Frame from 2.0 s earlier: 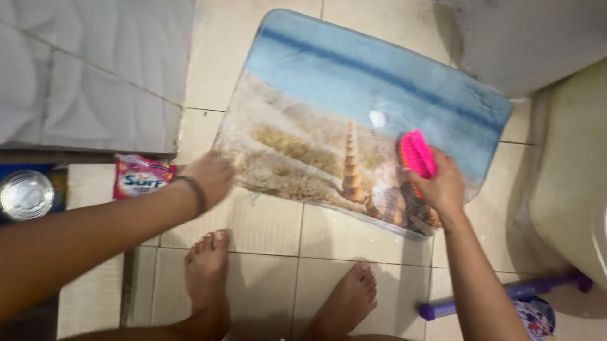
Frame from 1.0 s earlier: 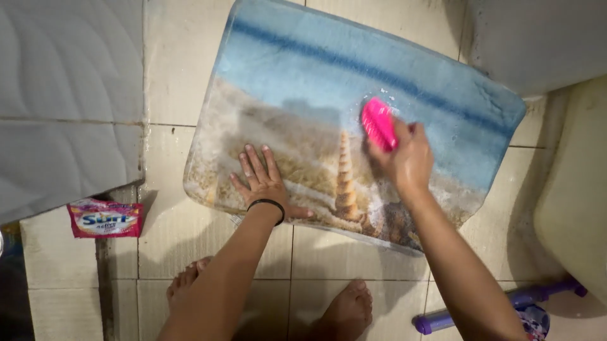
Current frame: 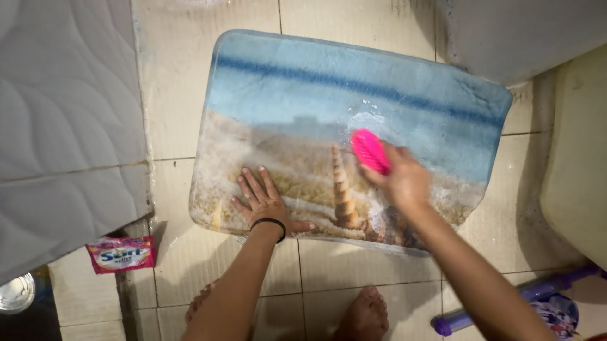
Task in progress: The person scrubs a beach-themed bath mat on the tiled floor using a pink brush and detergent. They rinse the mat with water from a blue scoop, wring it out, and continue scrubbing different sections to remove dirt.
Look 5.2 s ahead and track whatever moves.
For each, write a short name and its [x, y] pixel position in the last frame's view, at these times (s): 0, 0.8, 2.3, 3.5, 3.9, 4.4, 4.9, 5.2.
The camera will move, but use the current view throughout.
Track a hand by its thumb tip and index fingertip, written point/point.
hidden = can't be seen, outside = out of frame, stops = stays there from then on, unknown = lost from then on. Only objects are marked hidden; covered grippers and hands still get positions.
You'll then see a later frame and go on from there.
pink and orange scrub brush: [371, 153] [386, 134] [388, 130] [371, 148] [361, 168] [361, 143] [406, 111] [451, 148]
left hand: [313, 229]/[258, 168] [312, 227]/[259, 167] [315, 230]/[261, 169] [316, 233]/[263, 172] [314, 232]/[261, 170] [315, 231]/[261, 168] [315, 232]/[272, 172] [355, 238]/[363, 222]
right hand: [359, 163]/[382, 138] [369, 150]/[393, 129] [375, 148]/[397, 126] [370, 154]/[393, 130] [354, 177]/[372, 152] [354, 156]/[377, 130] [395, 118]/[418, 92] [442, 146]/[462, 131]

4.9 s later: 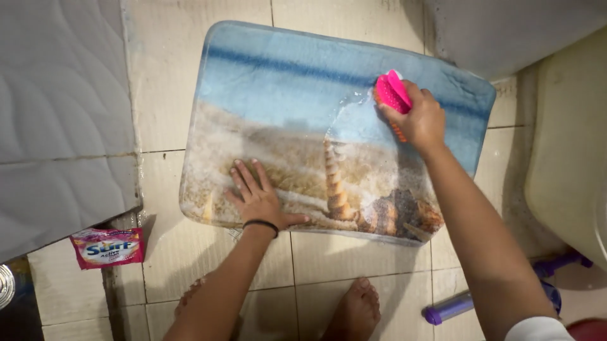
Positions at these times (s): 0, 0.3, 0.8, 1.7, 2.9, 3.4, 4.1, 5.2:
pink and orange scrub brush: [394, 99] [436, 134] [423, 183] [351, 166] [364, 170] [364, 190] [381, 109] [362, 148]
beach-themed bath mat: [334, 134] [329, 135] [321, 140] [328, 147] stops
left hand: [307, 219]/[263, 161] [346, 224]/[353, 209] [334, 212]/[325, 190] [333, 210]/[301, 141] [335, 212]/[303, 144] stops
right hand: [383, 106]/[404, 80] [427, 132]/[446, 118] [407, 186]/[433, 168] [343, 169]/[357, 140] [354, 175]/[370, 146] [355, 189]/[370, 159] [366, 125]/[390, 95] [363, 154]/[374, 128]

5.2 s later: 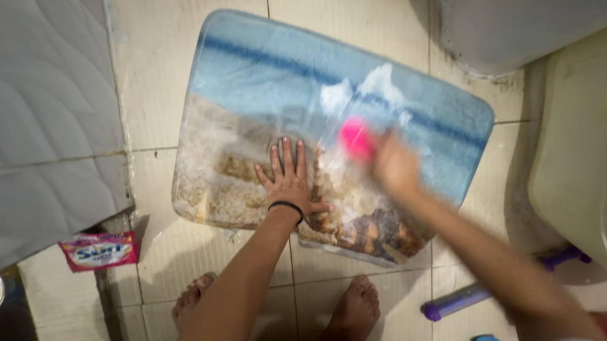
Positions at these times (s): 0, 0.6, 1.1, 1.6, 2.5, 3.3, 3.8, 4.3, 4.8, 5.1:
pink and orange scrub brush: [358, 142] [352, 170] [337, 161] [396, 95] [378, 138] [402, 105] [415, 135] [456, 153] [360, 197] [397, 189]
right hand: [360, 148]/[372, 122] [367, 151]/[374, 133] [327, 167]/[334, 140] [376, 118]/[401, 106] [361, 154]/[385, 138] [388, 118]/[417, 91] [399, 144]/[421, 133] [440, 156]/[443, 158] [405, 192]/[417, 179] [442, 191]/[433, 196]

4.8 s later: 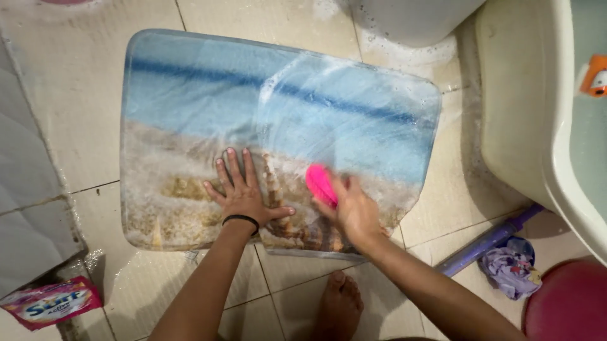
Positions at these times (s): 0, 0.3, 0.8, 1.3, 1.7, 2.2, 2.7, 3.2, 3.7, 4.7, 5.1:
pink and orange scrub brush: [322, 187] [359, 170] [363, 184] [405, 118] [418, 91] [340, 128] [320, 157] [335, 118] [297, 160] [328, 124] [346, 137]
right hand: [363, 173]/[373, 157] [400, 164]/[394, 170] [376, 179]/[385, 180] [383, 130]/[404, 122] [388, 86]/[412, 76] [353, 137]/[358, 120] [338, 156]/[352, 136] [326, 136]/[355, 117] [298, 173]/[305, 140] [317, 140]/[333, 114] [329, 150]/[346, 119]

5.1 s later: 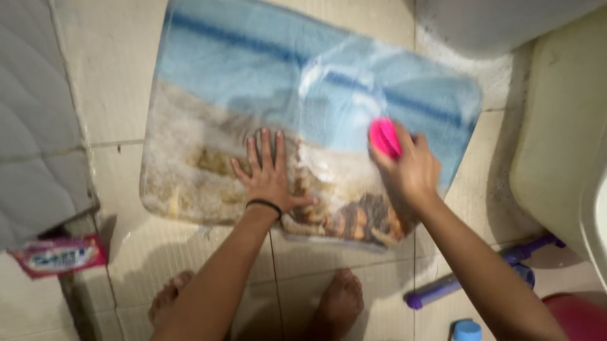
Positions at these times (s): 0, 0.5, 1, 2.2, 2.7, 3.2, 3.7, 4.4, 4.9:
pink and orange scrub brush: [385, 140] [409, 115] [403, 184] [338, 30] [274, 22] [263, 54] [236, 35] [247, 59] [339, 50]
left hand: [315, 204]/[277, 132] [317, 205]/[276, 132] [298, 157]/[262, 111] [265, 174]/[221, 94] [263, 176]/[220, 93] [262, 171]/[217, 89] [261, 172]/[219, 90] [260, 170]/[218, 87] [258, 172]/[214, 90]
right hand: [366, 151]/[388, 121] [393, 125]/[426, 103] [387, 190]/[418, 169] [319, 46]/[346, 19] [271, 52]/[281, 14] [258, 67]/[267, 24] [230, 49]/[242, 8] [246, 78]/[253, 38] [333, 64]/[353, 63]

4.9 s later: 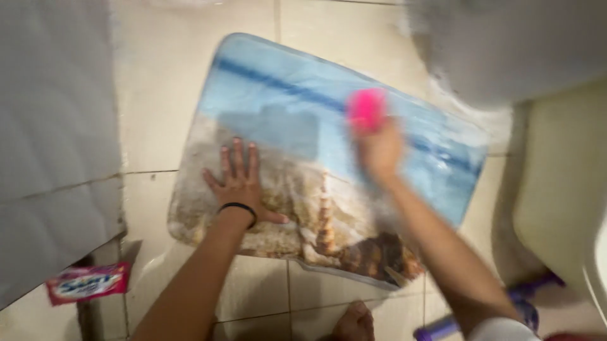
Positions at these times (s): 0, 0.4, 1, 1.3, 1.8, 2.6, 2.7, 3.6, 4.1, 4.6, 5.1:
pink and orange scrub brush: [367, 113] [483, 158] [485, 225] [490, 257] [461, 256] [479, 213] [477, 209] [464, 132] [451, 200] [357, 192] [374, 183]
beach-themed bath mat: [324, 165] [324, 165] [324, 165] [329, 169] [329, 169] [329, 163] [331, 165] [315, 139] stops
left hand: [284, 223]/[250, 143] [282, 224]/[246, 143] [277, 224]/[241, 143] [258, 177]/[228, 132] [222, 140]/[215, 139] [263, 115]/[251, 87] [259, 96]/[235, 58] [240, 134]/[207, 88] [262, 233]/[227, 154] [353, 234]/[327, 176] [355, 234]/[335, 175]
right hand: [361, 124]/[379, 125] [456, 153]/[474, 147] [492, 215]/[484, 208] [512, 248]/[477, 239] [459, 249]/[451, 248] [479, 201]/[477, 203] [478, 196]/[473, 198] [430, 141]/[475, 120] [427, 200]/[455, 189] [346, 203]/[366, 176] [391, 187]/[404, 169]

